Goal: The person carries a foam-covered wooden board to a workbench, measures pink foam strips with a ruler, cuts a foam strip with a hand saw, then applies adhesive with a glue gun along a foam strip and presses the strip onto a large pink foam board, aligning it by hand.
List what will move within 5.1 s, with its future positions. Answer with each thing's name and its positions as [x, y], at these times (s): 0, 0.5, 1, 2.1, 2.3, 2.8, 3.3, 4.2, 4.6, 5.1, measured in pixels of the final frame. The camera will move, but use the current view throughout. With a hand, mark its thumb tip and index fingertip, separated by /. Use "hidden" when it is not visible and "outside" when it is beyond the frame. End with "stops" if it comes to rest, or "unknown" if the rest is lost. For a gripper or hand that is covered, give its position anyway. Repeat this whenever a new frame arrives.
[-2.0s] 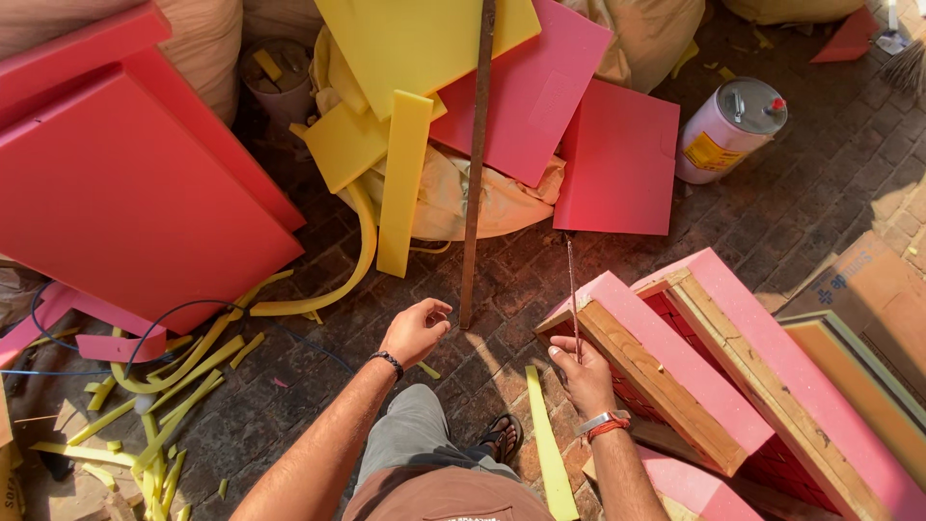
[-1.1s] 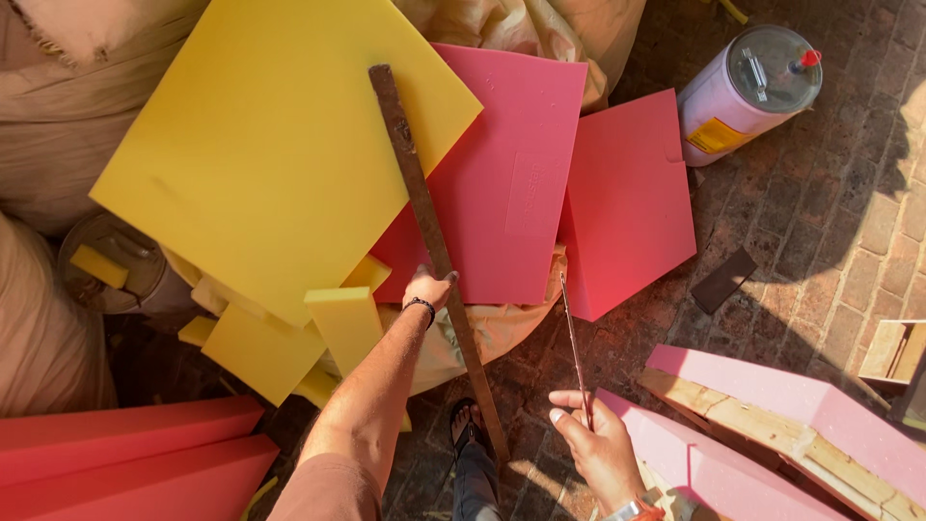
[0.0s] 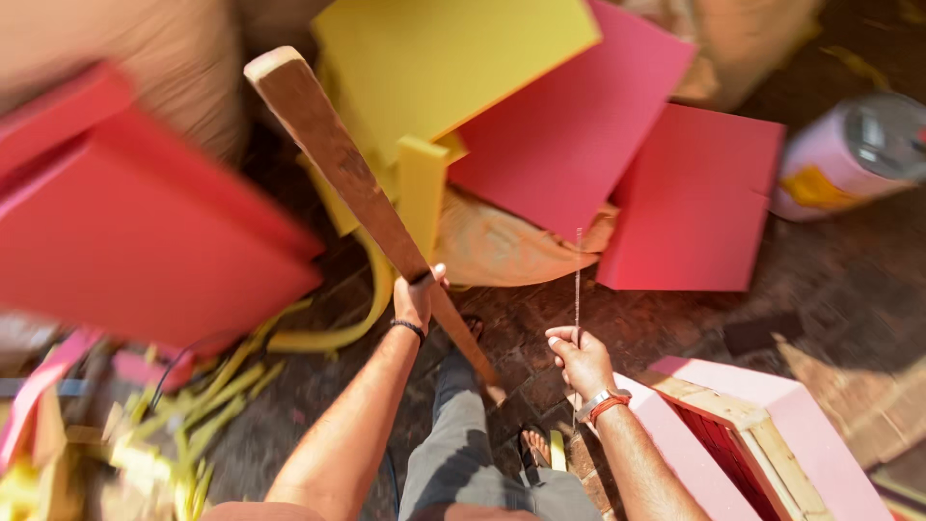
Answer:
long wooden straightedge: [398, 246] outside outside outside outside outside outside outside outside outside
hacksaw blade: [577, 297] outside outside outside outside outside outside outside outside outside
left hand: [439, 269]/[437, 278] outside outside outside outside outside outside outside outside outside
right hand: [549, 338]/[545, 332] outside outside outside outside outside outside outside outside outside

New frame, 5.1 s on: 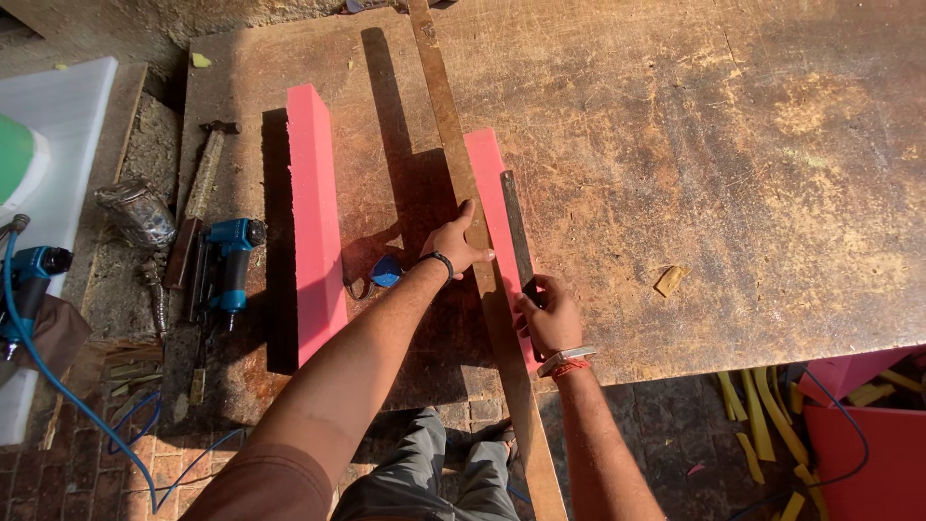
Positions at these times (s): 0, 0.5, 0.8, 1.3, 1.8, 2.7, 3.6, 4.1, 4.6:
long wooden straightedge: [483, 260] [483, 247] [483, 246] [484, 255] [478, 239] [483, 282] [489, 276] [478, 241] [482, 264]
hacksaw blade: [518, 239] [528, 261] [527, 273] [482, 193] [473, 167] [508, 329] [525, 257] [476, 182] [494, 271]
left hand: [493, 257]/[467, 196] [494, 274]/[468, 202] [495, 273]/[468, 201] [496, 272]/[468, 203] [495, 275]/[473, 219] [489, 273]/[464, 208] [490, 283]/[464, 197] [493, 286]/[469, 245] [479, 277]/[465, 199]
right hand: [519, 293]/[529, 275] [535, 331]/[543, 309] [540, 349]/[546, 318] [509, 261]/[511, 227] [482, 203]/[486, 170] [519, 373]/[520, 338] [539, 351]/[545, 319] [482, 210]/[483, 182] [507, 302]/[500, 267]

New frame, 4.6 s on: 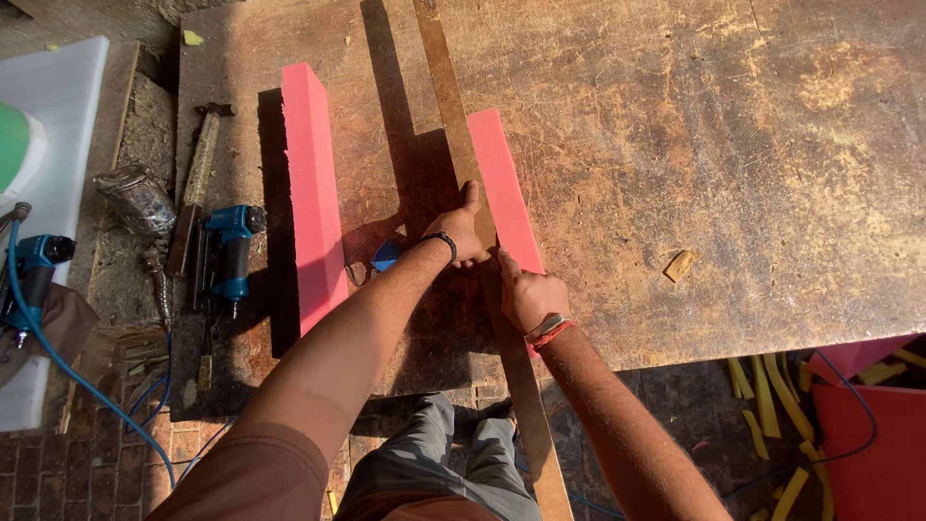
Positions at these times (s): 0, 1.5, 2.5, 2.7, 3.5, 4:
long wooden straightedge: [485, 246] [693, 330] [754, 194] stops
hacksaw blade: [498, 253] [749, 325] [627, 235] [628, 233] [489, 211] [482, 206]
wide pink foam block: [509, 220] [512, 241] [495, 297] [522, 270] [539, 293] [537, 294]
left hand: [482, 259]/[467, 178] [525, 241]/[494, 200] [505, 304]/[451, 291] [511, 294]/[472, 272] [503, 272]/[471, 205] [499, 270]/[477, 204]
right hand: [511, 285]/[504, 249] [723, 400]/[736, 406] [693, 285]/[685, 291] [669, 299]/[660, 295] [532, 274]/[520, 241] [530, 280]/[518, 243]

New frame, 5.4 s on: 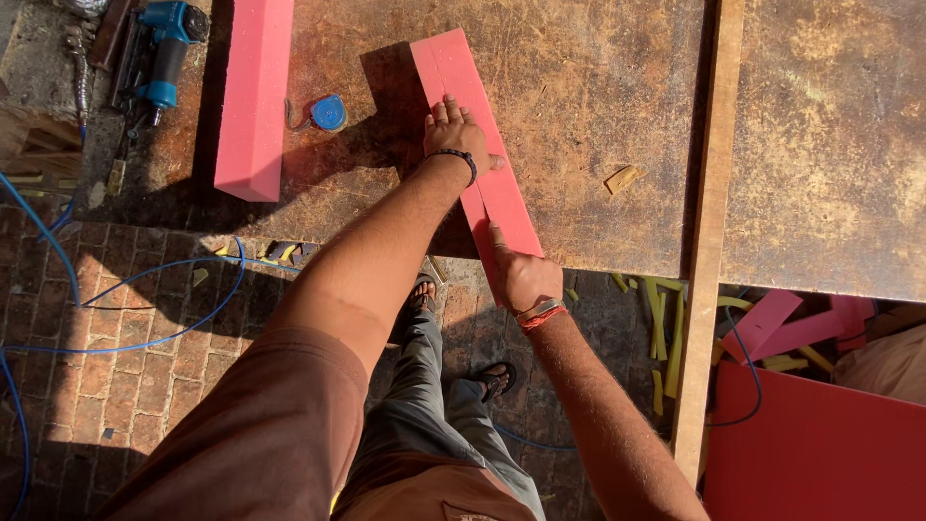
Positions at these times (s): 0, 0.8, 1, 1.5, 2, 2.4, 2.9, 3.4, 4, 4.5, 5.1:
hacksaw blade: [485, 207] [525, 324] [529, 339] [559, 383] [470, 106] [439, 62] [469, 156] [507, 284] [510, 280] [531, 349] [489, 126]
wide pink foam block: [475, 159] [480, 167] [483, 171] [479, 163] [481, 183] [488, 187] [486, 197] [490, 187] [482, 149] [482, 151] [488, 154]
left hand: [501, 164]/[459, 104] [499, 159]/[459, 95] [498, 157]/[459, 93] [492, 157]/[458, 100] [439, 123]/[429, 80] [430, 138]/[438, 93] [472, 135]/[463, 91] [480, 128]/[463, 82] [512, 188]/[490, 117] [517, 188]/[492, 116] [455, 118]/[450, 69]
right hand: [503, 260]/[496, 222] [547, 386]/[540, 351] [555, 411]/[548, 378] [583, 480]/[592, 447] [496, 207]/[503, 166] [462, 151]/[465, 110] [483, 195]/[479, 158] [520, 331]/[515, 287] [528, 326]/[518, 289] [559, 435]/[552, 399] [509, 237]/[522, 197]

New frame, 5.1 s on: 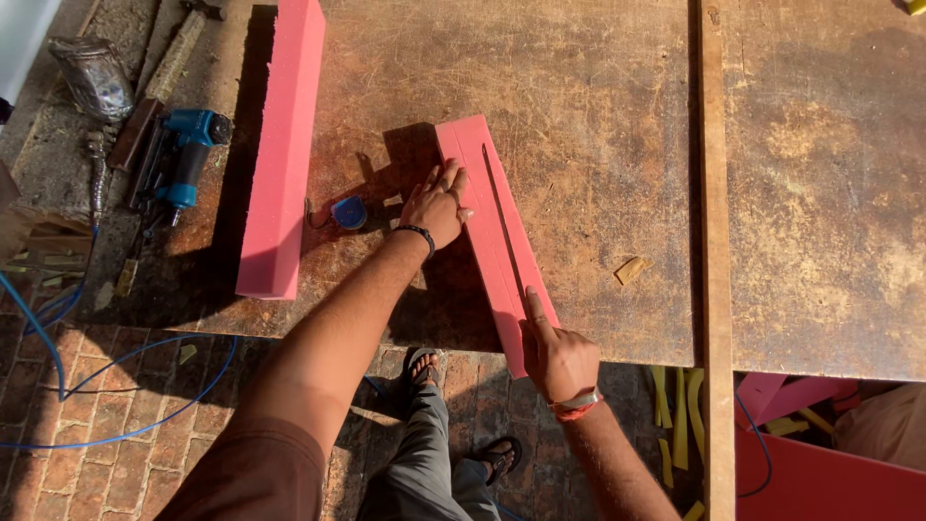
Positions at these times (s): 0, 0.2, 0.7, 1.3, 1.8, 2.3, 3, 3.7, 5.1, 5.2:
hacksaw blade: [503, 224] [472, 169] [485, 229] [540, 406] [575, 454] [473, 197] [499, 262] [499, 292] [593, 425] [633, 395]
left hand: [466, 210]/[460, 167] [468, 217]/[458, 178] [468, 225]/[465, 180] [466, 213]/[457, 169] [458, 210]/[447, 166] [466, 220]/[452, 186] [478, 221]/[477, 179] [482, 224]/[465, 177] [491, 284]/[481, 228] [487, 287]/[477, 229]
right hand: [525, 328]/[537, 291] [503, 253]/[496, 218] [502, 279]/[494, 239] [567, 475]/[556, 436] outside [498, 281]/[499, 244] [516, 310]/[506, 271] [519, 354]/[512, 311] outside/[615, 498] [601, 492]/[636, 463]

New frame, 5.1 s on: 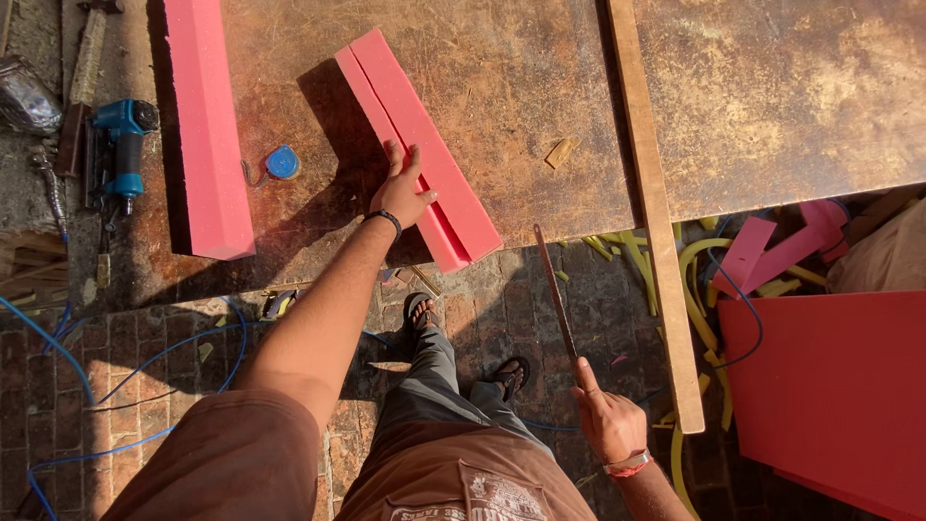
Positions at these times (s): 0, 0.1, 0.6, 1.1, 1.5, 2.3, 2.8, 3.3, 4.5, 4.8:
hacksaw blade: [556, 297] [580, 255] [491, 126] [547, 135] [561, 138] [480, 113] [452, 112] [422, 116] [267, 32] [330, 73]
wide pink foam block: [428, 145] [428, 145] [458, 140] [476, 147] [476, 143] [438, 120] [410, 135] [357, 145] [262, 36] [262, 36]
thin pink foam slice: [398, 159] [394, 161] [382, 179] [351, 169] [380, 166] [303, 368] [347, 393] stops
long pink foam strip: [208, 119] [208, 119] [208, 119] [208, 119] [208, 119] [208, 119] [208, 119] [208, 119] [155, 33] [169, 40]
left hand: [435, 193]/[412, 140] [431, 196]/[407, 141] [365, 206]/[361, 159] [326, 200]/[321, 148] [357, 205]/[356, 152] [288, 388]/[294, 381] [334, 365]/[320, 348] [305, 307]/[300, 292] [222, 185]/[193, 184] [231, 198]/[197, 187]
right hand: [577, 387]/[584, 352] [568, 348]/[592, 312] [503, 194]/[502, 197] [537, 208]/[533, 210] [555, 201]/[562, 210] [493, 181]/[506, 183] [466, 194]/[472, 195] [426, 209]/[430, 208] [308, 96]/[312, 102] [348, 135]/[352, 137]

